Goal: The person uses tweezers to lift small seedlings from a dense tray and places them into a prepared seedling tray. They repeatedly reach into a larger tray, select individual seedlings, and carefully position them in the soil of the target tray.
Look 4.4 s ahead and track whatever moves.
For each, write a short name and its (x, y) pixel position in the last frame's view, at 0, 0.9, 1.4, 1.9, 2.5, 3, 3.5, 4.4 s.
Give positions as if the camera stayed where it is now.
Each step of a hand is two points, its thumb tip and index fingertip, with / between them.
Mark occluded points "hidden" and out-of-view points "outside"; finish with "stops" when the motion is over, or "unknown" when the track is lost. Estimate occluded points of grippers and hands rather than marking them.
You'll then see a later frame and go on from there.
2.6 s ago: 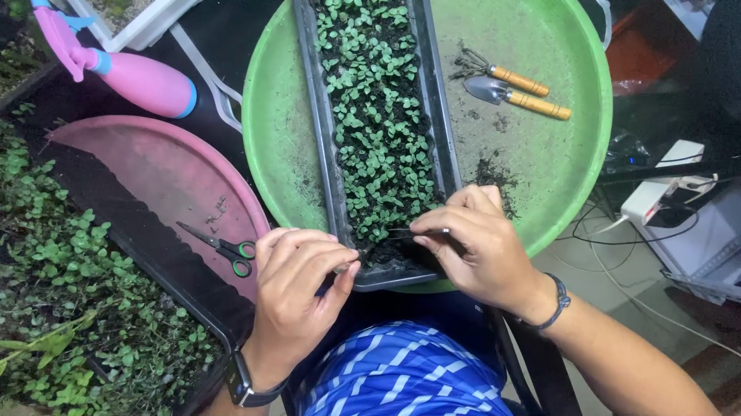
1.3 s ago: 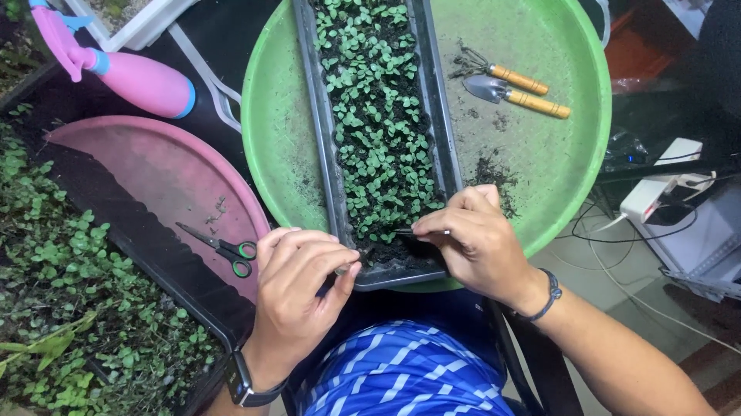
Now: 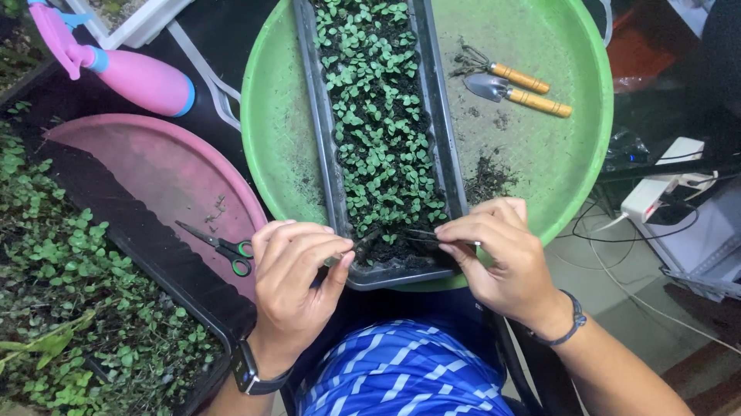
metal tweezers: (438, 237) (463, 242) (472, 245) (474, 247) (472, 249) (469, 246) (469, 243) (497, 236)
thin dark planting stick: (351, 250) (363, 275) (399, 260) (412, 254) (410, 247) (411, 245) (409, 246) hidden
left hand: (353, 254)/(351, 248) (381, 274)/(376, 258) (405, 255)/(404, 248) (414, 246)/(412, 249) (410, 242)/(410, 243) (409, 242)/(406, 245) stops
right hand: (441, 242)/(442, 239) (467, 246)/(469, 244) (479, 248)/(481, 248) (478, 250)/(476, 251) (474, 250)/(474, 250) (473, 249)/(473, 249) (470, 246)/(470, 246) (497, 238)/(500, 238)

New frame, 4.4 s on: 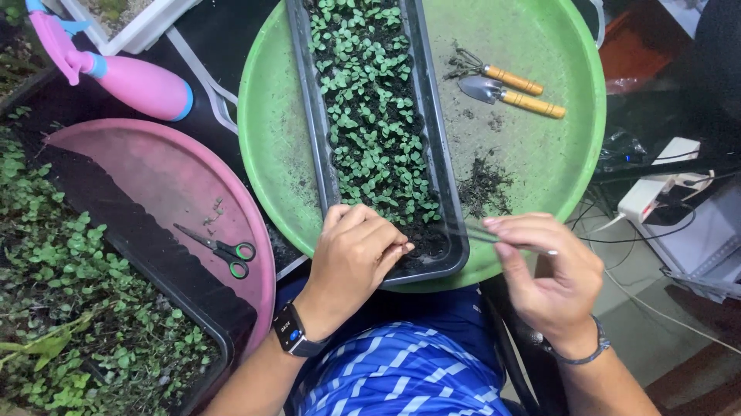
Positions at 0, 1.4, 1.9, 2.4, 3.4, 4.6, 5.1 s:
metal tweezers: (492, 237) (460, 167) stops
black and green scissors: (220, 248) (220, 248) (220, 256) (218, 247) (214, 228) (0, 244) outside
left hand: (407, 245)/(400, 246) (158, 366)/(146, 351) outside outside outside outside outside
right hand: (490, 238)/(494, 238) (345, 391)/(349, 361) (237, 278)/(232, 275) (264, 247)/(258, 250) (210, 261)/(210, 232) outside outside

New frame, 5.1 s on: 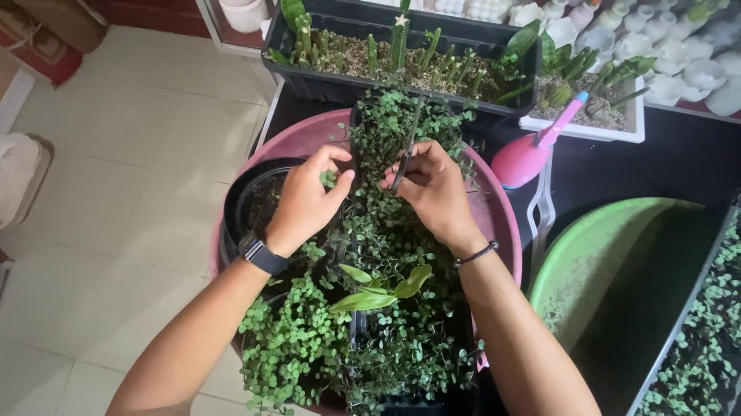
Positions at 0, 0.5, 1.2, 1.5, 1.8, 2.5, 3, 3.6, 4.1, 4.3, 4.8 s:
black and green scissors: (406, 156) (415, 148) (422, 159) (406, 172) (419, 198) (407, 209) (418, 198) (496, 266) (456, 299) (462, 304) (504, 331)
small leafy seedling cutting: (329, 179) (331, 195) (345, 165) (347, 161) (336, 148) (347, 159) (340, 152) (384, 189) (527, 334) (571, 363) outside
left hand: (350, 175)/(349, 159) (357, 197)/(362, 162) (351, 183)/(351, 178) (351, 173)/(350, 166) (344, 168)/(343, 164) (352, 177)/(349, 171) (350, 162)/(345, 158) (406, 201)/(401, 138) (549, 342)/(577, 337) (579, 371)/(633, 359) outside
right hand: (387, 175)/(401, 158) (396, 167)/(407, 151) (392, 193)/(399, 173) (414, 213)/(415, 184) (437, 227)/(439, 196) (432, 239)/(429, 210) (443, 225)/(440, 197) (490, 300)/(510, 280) (480, 319)/(470, 314) (483, 327)/(470, 317) outside

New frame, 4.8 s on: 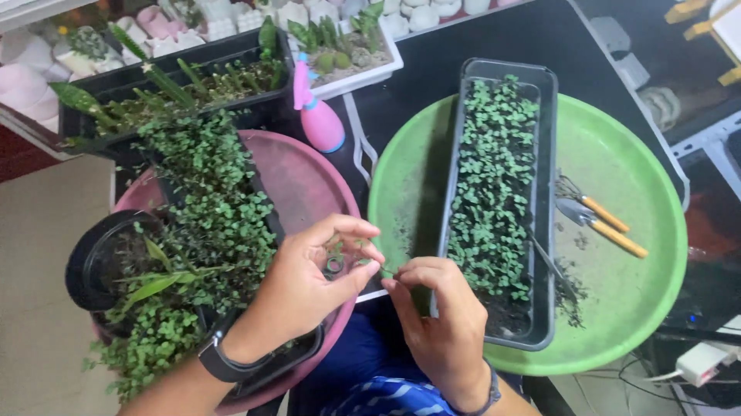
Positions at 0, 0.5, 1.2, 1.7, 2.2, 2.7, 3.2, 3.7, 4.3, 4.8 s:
small leafy seedling cutting: (368, 261) (463, 269) (478, 268) (462, 267) (481, 268) (477, 269) (480, 268) (478, 268) stops
left hand: (372, 265)/(377, 235) (453, 297)/(384, 183) (511, 283)/(505, 274) (498, 276)/(490, 271) (494, 277)/(485, 276) stops
right hand: (389, 279)/(401, 284) (478, 277)/(482, 275) (509, 285)/(505, 287) (539, 286)/(540, 282) (559, 328)/(587, 313) (496, 307)/(501, 307) (512, 299)/(502, 304) (503, 297)/(497, 302) (499, 299)/(499, 301) (517, 301)/(513, 305)

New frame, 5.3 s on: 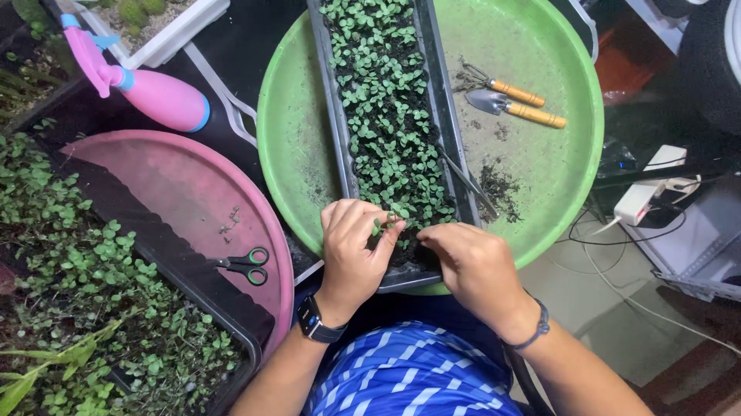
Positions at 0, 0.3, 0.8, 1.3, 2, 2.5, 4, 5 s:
metal tweezers: (468, 183) (468, 183) (468, 183) (468, 183) (468, 183) (468, 183) (526, 210) (533, 215)
small leafy seedling cutting: (386, 222) (385, 223) (387, 221) (388, 221) (384, 223) (385, 222) (398, 229) (398, 235)
left hand: (403, 222)/(394, 223) (403, 223)/(394, 224) (401, 223)/(394, 224) (403, 223)/(394, 224) (401, 224)/(393, 225) (402, 222)/(393, 223) (415, 236)/(422, 230) (407, 237)/(409, 238)
right hand: (429, 234)/(420, 242) (427, 235)/(428, 242) (424, 237)/(427, 246) (426, 234)/(427, 240) (415, 248)/(437, 238) (428, 244)/(417, 239) (533, 211)/(558, 196) (546, 218)/(578, 201)

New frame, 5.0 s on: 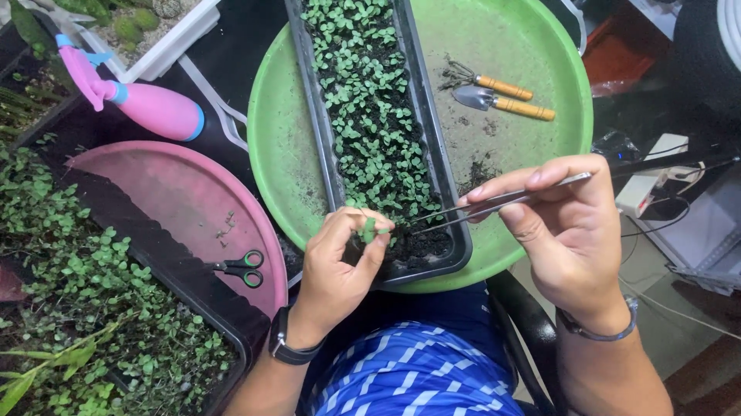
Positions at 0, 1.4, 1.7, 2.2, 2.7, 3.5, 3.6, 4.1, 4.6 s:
metal tweezers: (496, 203) (462, 204) (465, 209) (474, 208) (473, 210) (515, 228) (514, 230) (464, 231) (442, 230)
small leafy seedling cutting: (373, 230) (410, 226) (415, 233) (424, 229) (423, 234) (460, 236) (459, 237) (423, 233) (410, 229)
left hand: (382, 232)/(385, 233) (388, 251)/(376, 216) (393, 253)/(381, 220) (388, 251)/(386, 248) (387, 250)/(382, 252) (412, 240)/(409, 216) (413, 237)/(408, 231) (401, 270)/(392, 270) (399, 270)/(389, 268)
right hand: (510, 207)/(541, 188) (466, 206)/(490, 190) (467, 211)/(493, 196) (484, 208)/(510, 193) (479, 213)/(505, 198) (517, 228)/(544, 220) (517, 229)/(543, 224) (462, 228)/(469, 230) (435, 227)/(431, 228)

